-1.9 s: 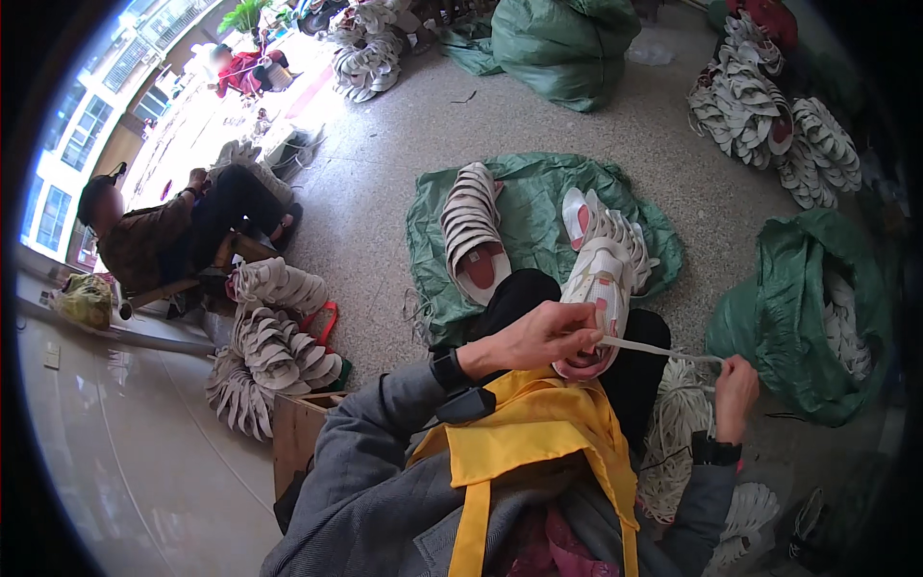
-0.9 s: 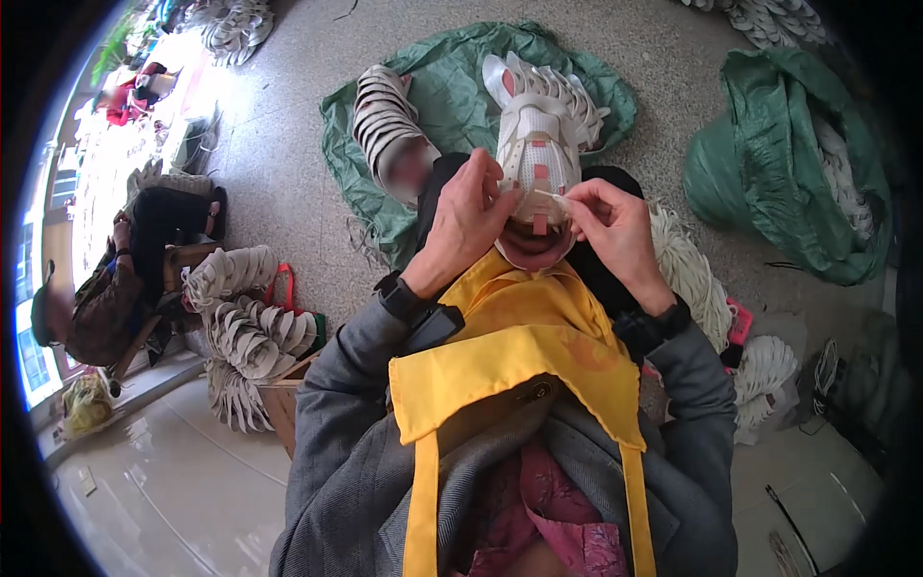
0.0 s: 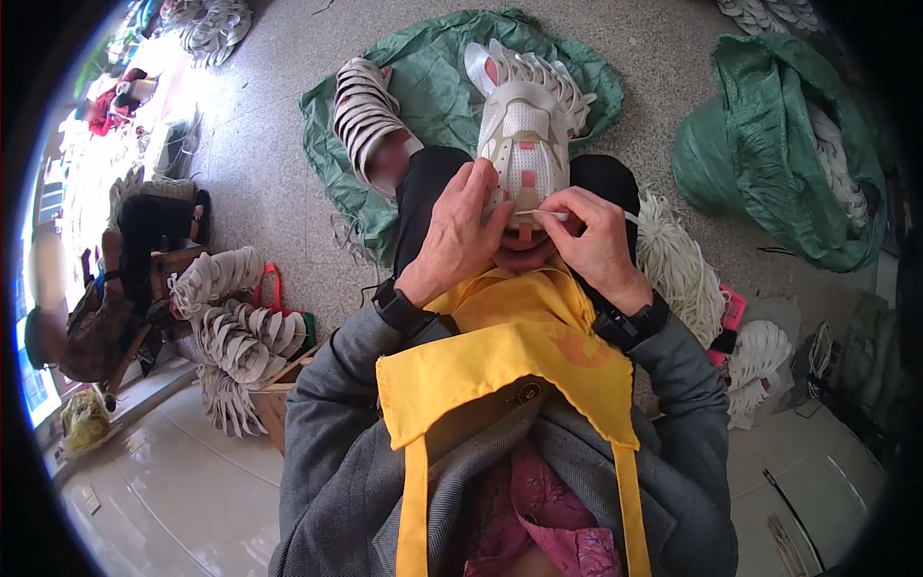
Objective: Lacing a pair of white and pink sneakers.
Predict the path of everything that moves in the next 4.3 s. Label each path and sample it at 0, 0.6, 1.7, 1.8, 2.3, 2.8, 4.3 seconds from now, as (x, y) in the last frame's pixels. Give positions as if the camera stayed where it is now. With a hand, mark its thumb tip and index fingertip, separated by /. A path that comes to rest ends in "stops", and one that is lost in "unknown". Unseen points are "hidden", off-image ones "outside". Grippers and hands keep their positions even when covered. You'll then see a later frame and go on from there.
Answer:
white flat shoelace: (531, 212) (545, 154) (538, 145) (538, 145) (535, 145) stops
left hand: (504, 200)/(491, 182) (525, 152)/(498, 142) (522, 149)/(497, 146) (523, 150)/(498, 146) (521, 150)/(497, 146) (517, 149)/(493, 147) (518, 147)/(502, 141)
right hand: (545, 213)/(552, 209) (557, 158)/(562, 156) (552, 144)/(558, 145) (552, 144)/(558, 145) (546, 145)/(553, 145) (539, 143)/(540, 140) (540, 146)/(544, 142)

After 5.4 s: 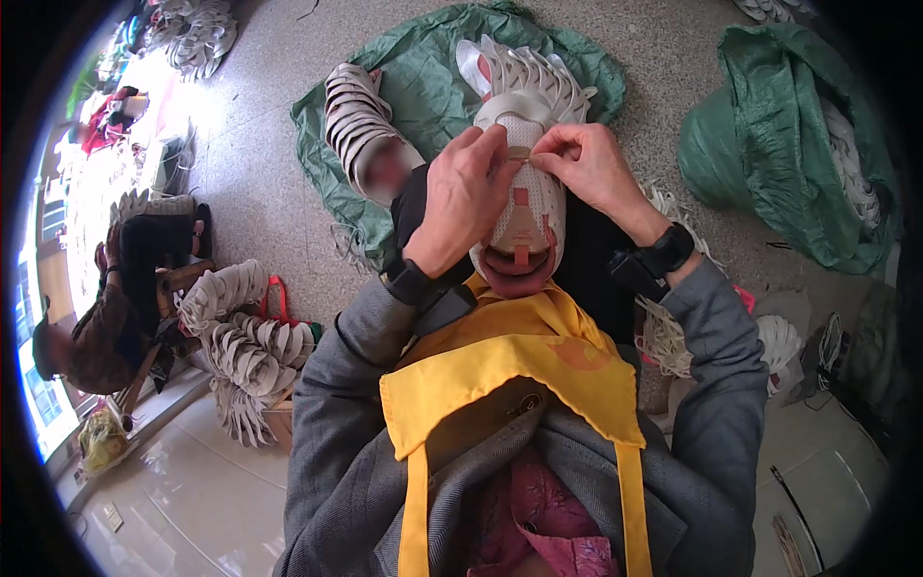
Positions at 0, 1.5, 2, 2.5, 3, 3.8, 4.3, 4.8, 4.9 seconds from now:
left hand: (515, 159)/(496, 155) (497, 165)/(488, 162) (500, 167)/(488, 164) (497, 165)/(487, 160) (497, 157)/(491, 149) (459, 161)/(454, 155) (483, 160)/(477, 151) (423, 151)/(422, 142) (371, 160)/(370, 152)
right hand: (534, 155)/(537, 153) (533, 154)/(542, 151) (529, 159)/(537, 154) (524, 160)/(527, 152) (523, 150)/(527, 140) (552, 164)/(556, 154) (549, 160)/(555, 156) (624, 170)/(627, 162) (642, 170)/(643, 164)

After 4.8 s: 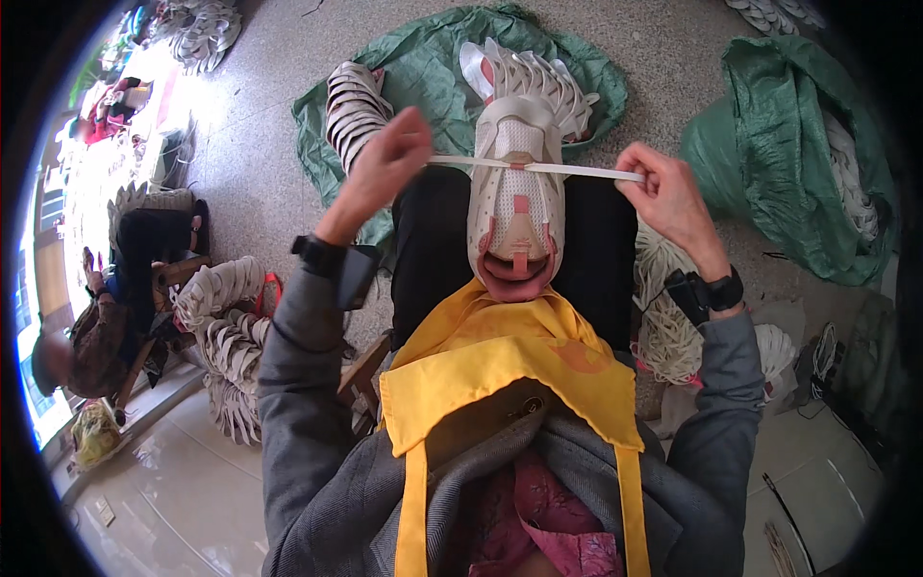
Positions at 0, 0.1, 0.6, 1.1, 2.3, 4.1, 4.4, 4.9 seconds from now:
left hand: (423, 154)/(423, 145) (371, 161)/(370, 153) (357, 204)/(348, 199) (350, 221)/(349, 213) (177, 236)/(176, 238) (365, 254)/(361, 261) (450, 205)/(441, 208) (468, 181)/(459, 178)
right hand: (624, 179)/(627, 171) (641, 179)/(643, 172) (711, 186)/(704, 175) (722, 202)/(718, 194) (767, 257)/(763, 250) (664, 237)/(649, 229) (575, 171)/(570, 161) (570, 157)/(561, 148)

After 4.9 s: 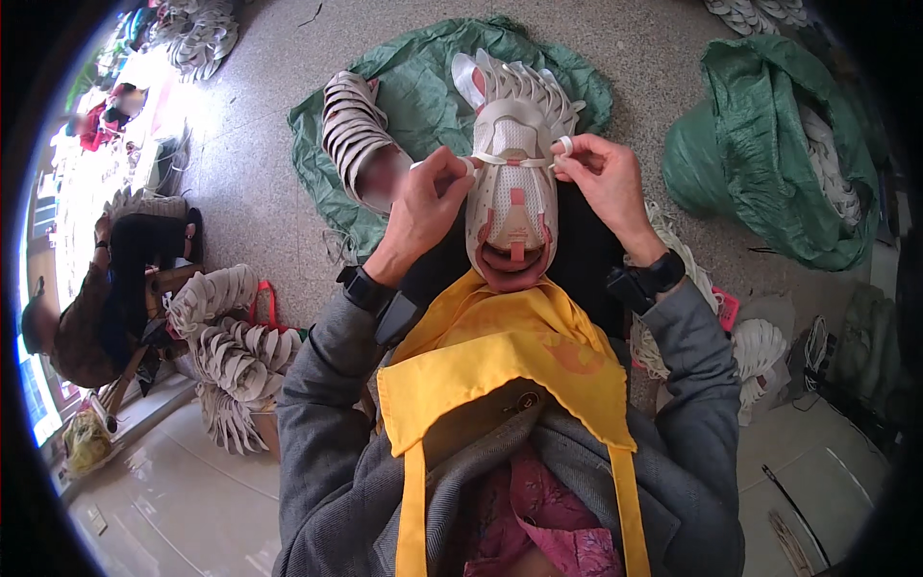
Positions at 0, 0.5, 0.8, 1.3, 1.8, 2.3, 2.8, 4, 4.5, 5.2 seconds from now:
white flat shoelace: (513, 162) (513, 162) (513, 162) (512, 162) (512, 163) (513, 163) (512, 162) (542, 168) stops
left hand: (467, 178)/(457, 175) (468, 178)/(459, 175) (472, 177)/(463, 177) (472, 175)/(464, 172) (482, 150)/(475, 152) (486, 162)/(477, 157) (488, 162)/(473, 160) (534, 179)/(519, 166) (538, 178)/(531, 165) (522, 196)/(534, 174)
right hand: (563, 156)/(554, 148) (548, 146)/(547, 142) (546, 156)/(548, 150) (537, 158)/(541, 150) (535, 161)/(542, 153) (536, 161)/(543, 153) (536, 159)/(544, 150) (555, 177)/(549, 157) (556, 173)/(551, 164) (541, 173)/(547, 160)

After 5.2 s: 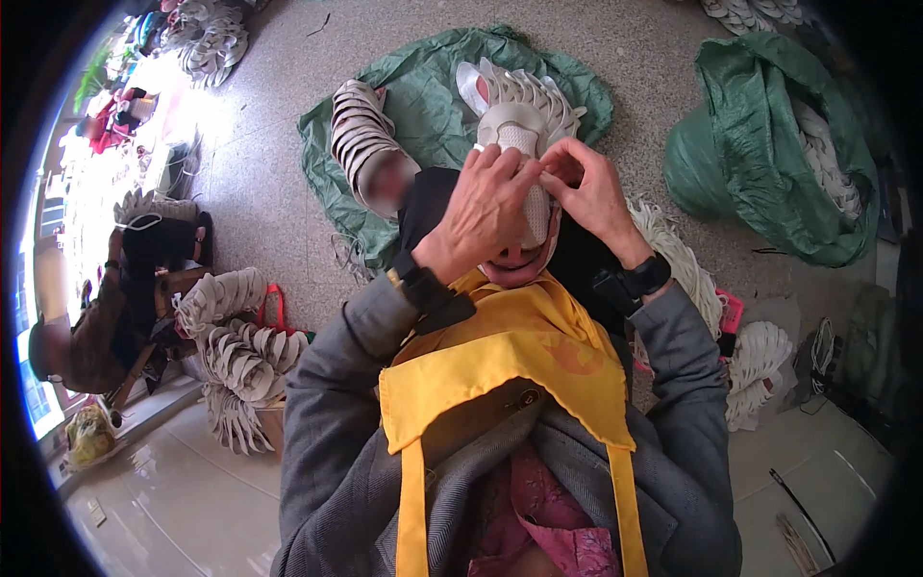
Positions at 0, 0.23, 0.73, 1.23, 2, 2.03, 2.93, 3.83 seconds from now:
white and pink sneaker upper: (528, 196) (514, 195) (517, 194) (511, 197) (511, 197) (511, 197) (516, 195) (506, 224)
white flat shoelace: (542, 170) (504, 183) (517, 168) (515, 192) (508, 191) (508, 191) (552, 228) (552, 150)
left hand: (522, 196)/(533, 175) (457, 223)/(452, 215) (499, 191)/(495, 159) (487, 178)/(486, 157) (489, 170)/(490, 160) (489, 170)/(490, 160) (490, 174)/(485, 161) (546, 176)/(540, 175)
right hand: (541, 175)/(546, 162) (536, 177)/(539, 161) (524, 171)/(525, 167) (514, 182)/(510, 170) (518, 185)/(512, 172) (518, 184)/(512, 172) (629, 299)/(644, 302) (594, 143)/(585, 126)

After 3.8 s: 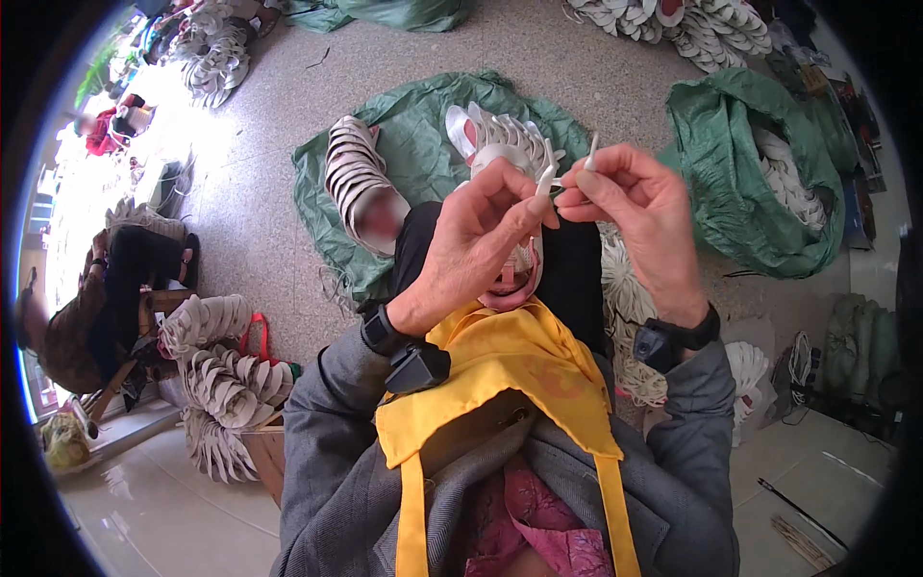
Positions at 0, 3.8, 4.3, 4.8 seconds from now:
white flat shoelace: (547, 182) (589, 202) (494, 212) (498, 209)
left hand: (542, 203)/(536, 204) (487, 213)/(477, 210) (319, 265)/(313, 265) (433, 228)/(425, 222)
right hand: (581, 176)/(573, 162) (848, 229)/(840, 223) (574, 254)/(573, 234) (538, 193)/(537, 174)

